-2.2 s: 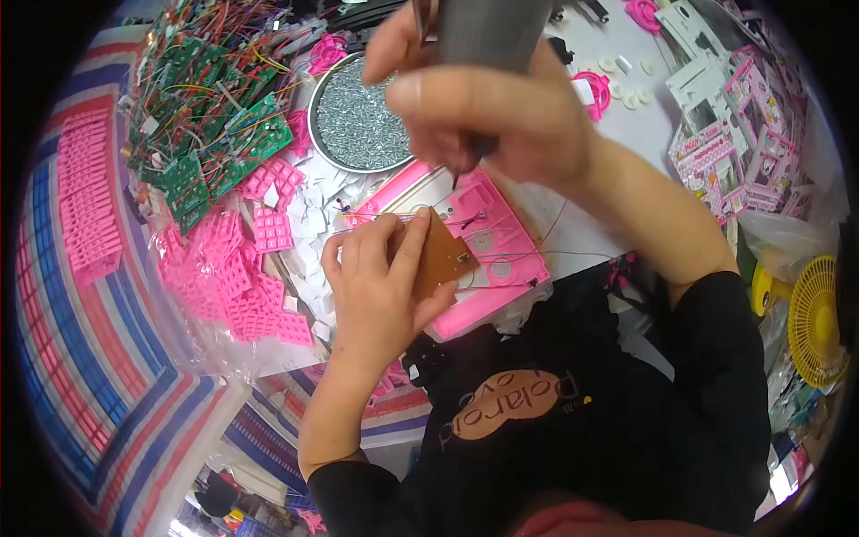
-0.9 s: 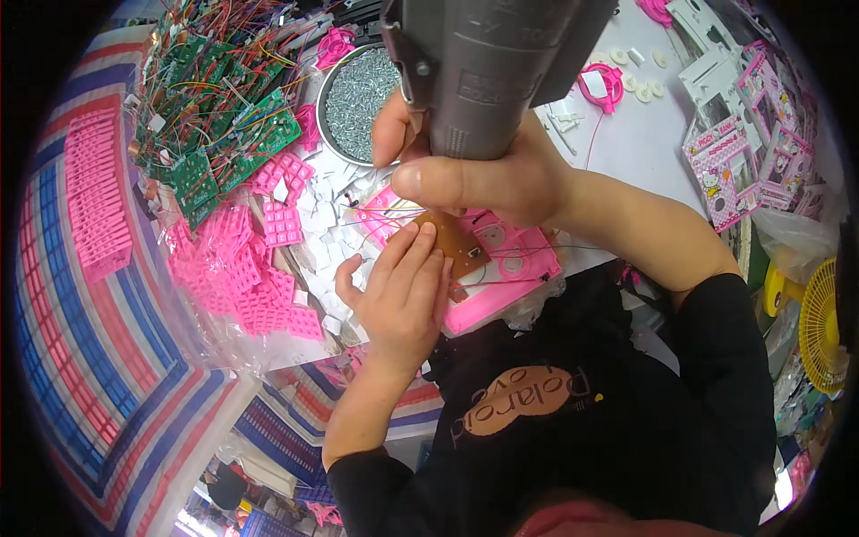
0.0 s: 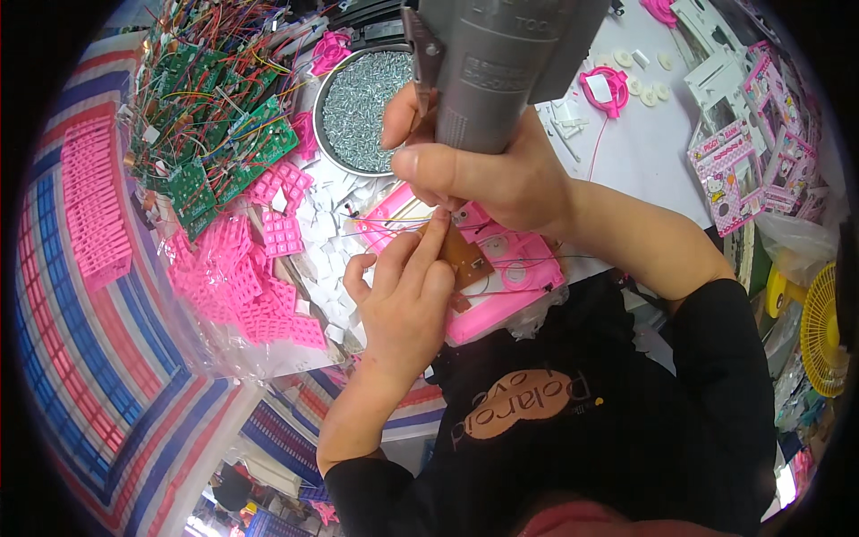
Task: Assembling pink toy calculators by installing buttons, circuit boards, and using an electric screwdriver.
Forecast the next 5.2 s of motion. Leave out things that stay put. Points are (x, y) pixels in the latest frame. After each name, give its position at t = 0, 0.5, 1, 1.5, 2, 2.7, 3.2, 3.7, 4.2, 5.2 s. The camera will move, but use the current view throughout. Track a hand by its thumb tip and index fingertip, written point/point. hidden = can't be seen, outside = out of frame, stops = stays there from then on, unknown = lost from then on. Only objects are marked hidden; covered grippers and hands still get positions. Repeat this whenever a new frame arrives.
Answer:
grey electric screwdriver: (494, 60) (557, 52) (600, 52) (509, 77) (455, 82) outside stops
left hand: (455, 283)/(438, 280) (452, 283)/(445, 277) (456, 265)/(452, 245) (434, 270)/(427, 265) (435, 272)/(427, 269) (430, 278)/(425, 281) (435, 279)/(430, 281) (436, 286)/(432, 288) stops
right hand: (393, 171)/(389, 151) (403, 167)/(396, 129) (440, 155)/(429, 107) (403, 205)/(393, 176) (394, 219)/(385, 192) (454, 156)/(445, 111) (501, 235)/(470, 224) (508, 232)/(467, 224) (518, 229)/(473, 223) (505, 229)/(472, 215)

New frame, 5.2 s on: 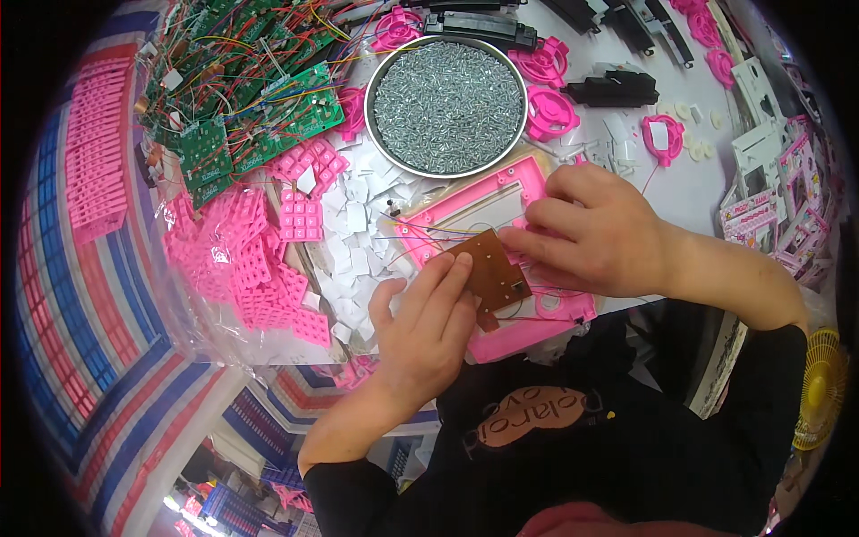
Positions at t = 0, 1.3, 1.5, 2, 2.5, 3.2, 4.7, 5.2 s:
left hand: (466, 306)/(463, 301) (487, 318)/(473, 323) (493, 311)/(479, 318) (492, 310)/(483, 316) (496, 311)/(483, 320) (496, 317)/(488, 319) unknown
right hand: (546, 256)/(518, 236) (565, 244)/(561, 229) (561, 244)/(559, 233) (551, 240)/(548, 233) (530, 227)/(528, 220) (556, 251)/(531, 244) (321, 272)/(207, 51) outside/(684, 499)

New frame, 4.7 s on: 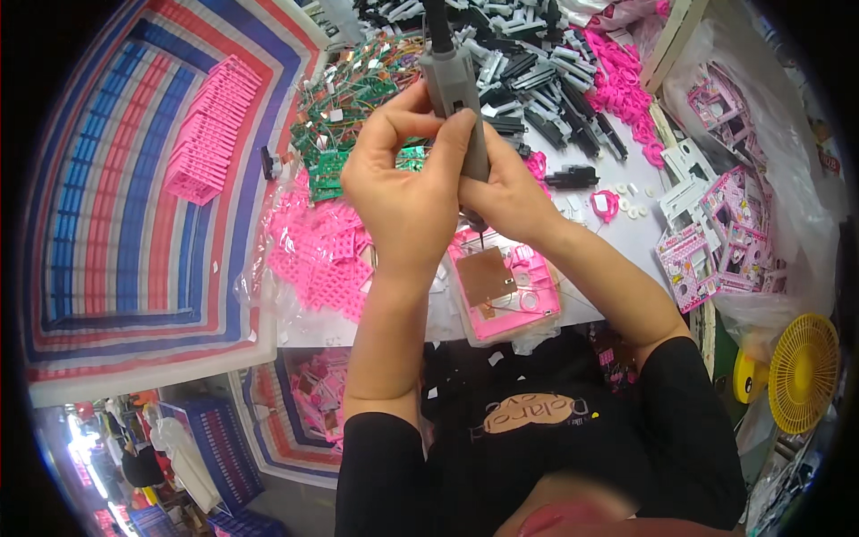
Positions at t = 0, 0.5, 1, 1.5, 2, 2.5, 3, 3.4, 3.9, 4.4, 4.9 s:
grey electric screwdriver: (458, 118) (650, 185) (633, 225) (596, 219) (579, 199) (580, 177) (527, 181) (536, 176) (595, 132) (612, 141) (628, 241)
left hand: (465, 119)/(446, 128) (494, 282)/(496, 272) (511, 295)/(505, 286) (499, 312)/(492, 285) (498, 315)/(492, 290) (485, 306)/(475, 265) (488, 307)/(480, 277) (490, 310)/(481, 276) (475, 210)/(470, 201) (481, 172)/(466, 181) (498, 314)/(495, 305)
right hand: (445, 184)/(432, 116) (554, 224)/(531, 171) (529, 249)/(533, 216) (489, 249)/(499, 223) (487, 244)/(491, 218) (500, 208)/(497, 181) (472, 231)/(469, 205) (484, 227)/(478, 195) (518, 157)/(492, 134) (527, 173)/(526, 149) (534, 272)/(525, 235)

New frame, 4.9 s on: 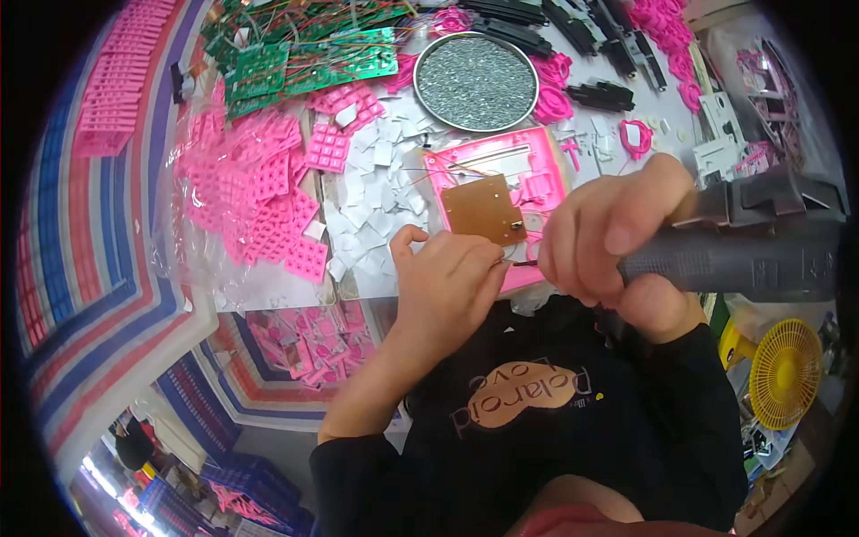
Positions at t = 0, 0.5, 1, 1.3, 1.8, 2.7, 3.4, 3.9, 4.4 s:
grey electric screwdriver: (738, 255) (735, 259) (654, 146) (630, 189) (612, 32) hidden outside stops
small switch on coloured wires: (422, 139) (422, 139) hidden hidden hidden hidden hidden (509, 173) (486, 162)
left hand: (496, 266)/(495, 257) (491, 274)/(488, 263) (482, 267)/(471, 241) (482, 267)/(472, 242) (476, 245)/(473, 232) (436, 187)/(429, 169) (409, 178)/(403, 165) (439, 157)/(434, 146) (464, 170)/(467, 157)
right hand: (651, 318)/(626, 219) (588, 334)/(576, 238) (458, 199)/(467, 156) (414, 229)/(441, 191) (584, 88)/(588, 8) (538, 177)/(534, 157) (495, 180)/(500, 173) (514, 175)/(518, 165) (516, 240)/(513, 227)

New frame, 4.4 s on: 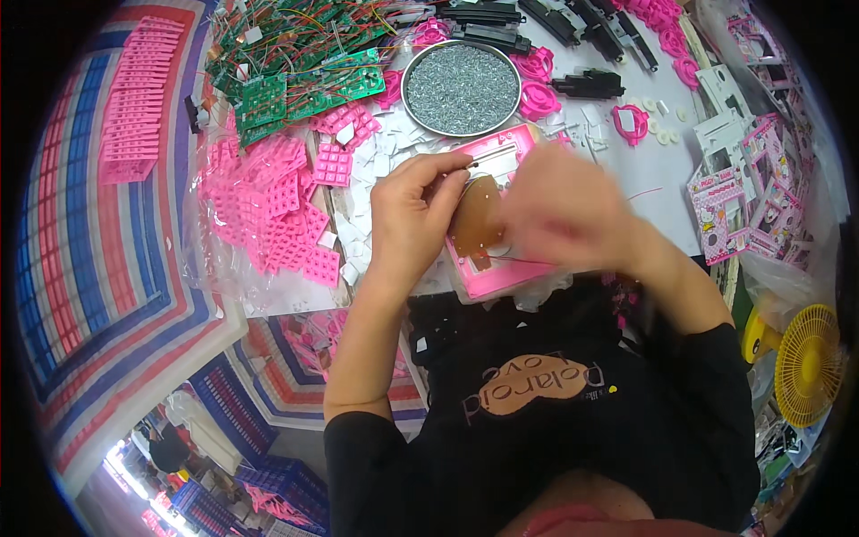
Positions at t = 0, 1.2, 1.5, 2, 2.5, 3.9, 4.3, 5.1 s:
grey electric screwdriver: outside outside outside outside outside hidden (516, 0) (733, 208)
black and grey plastic mechanism: hidden hidden (534, 12) (529, 166) (483, 203) stops
small switch on coloured wires: (472, 165) (479, 196) (455, 184) (449, 178) (469, 187) hidden hidden hidden
left hand: (457, 174)/(459, 161) (464, 206)/(464, 199) (450, 199)/(446, 194) (444, 189)/(441, 185) (461, 197)/(461, 188) (462, 97)/(445, 98) (459, 101)/(439, 103) (517, 244)/(495, 232)
right hand: (504, 237)/(499, 225) (517, 21)/outside (516, 28)/(509, 4) (562, 171)/(547, 126) (529, 220)/(503, 176) unknown

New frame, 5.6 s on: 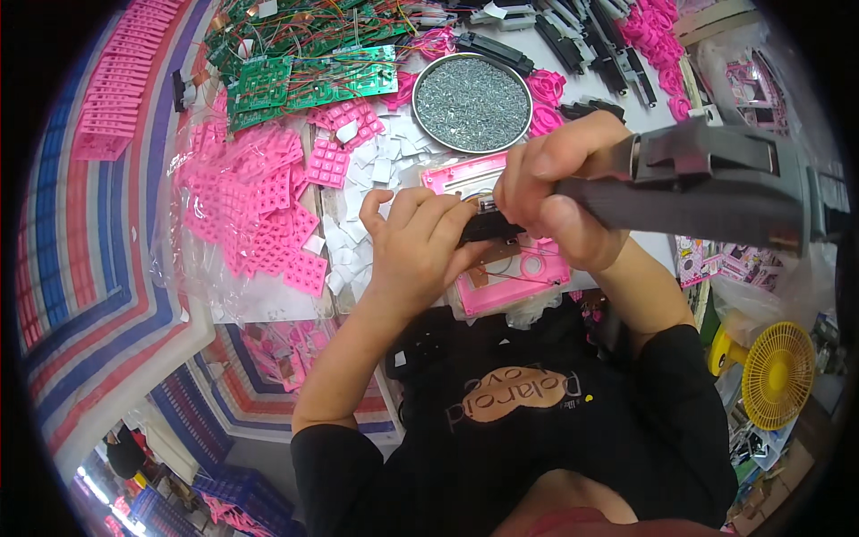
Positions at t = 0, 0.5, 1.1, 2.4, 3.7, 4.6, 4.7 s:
grey electric screwdriver: (698, 195) (674, 239) (660, 330) hidden (745, 165) (644, 99) (631, 117)
black and grey plastic mechanism: (486, 224) (478, 226) (485, 225) (481, 179) (500, 170) (501, 171) (507, 170)
left hand: (483, 248)/(471, 207) (493, 249)/(476, 209) (500, 249)/(487, 207) (484, 231)/(470, 186) (503, 200)/(504, 192) (503, 191)/(488, 166) (503, 192)/(490, 167)
right hand: (531, 213)/(538, 153) (499, 246)/(507, 204) (501, 272)/(511, 253) (523, 190)/(514, 161) (663, 175)/(646, 124) (537, 114)/(549, 103) (517, 129)/(538, 117)

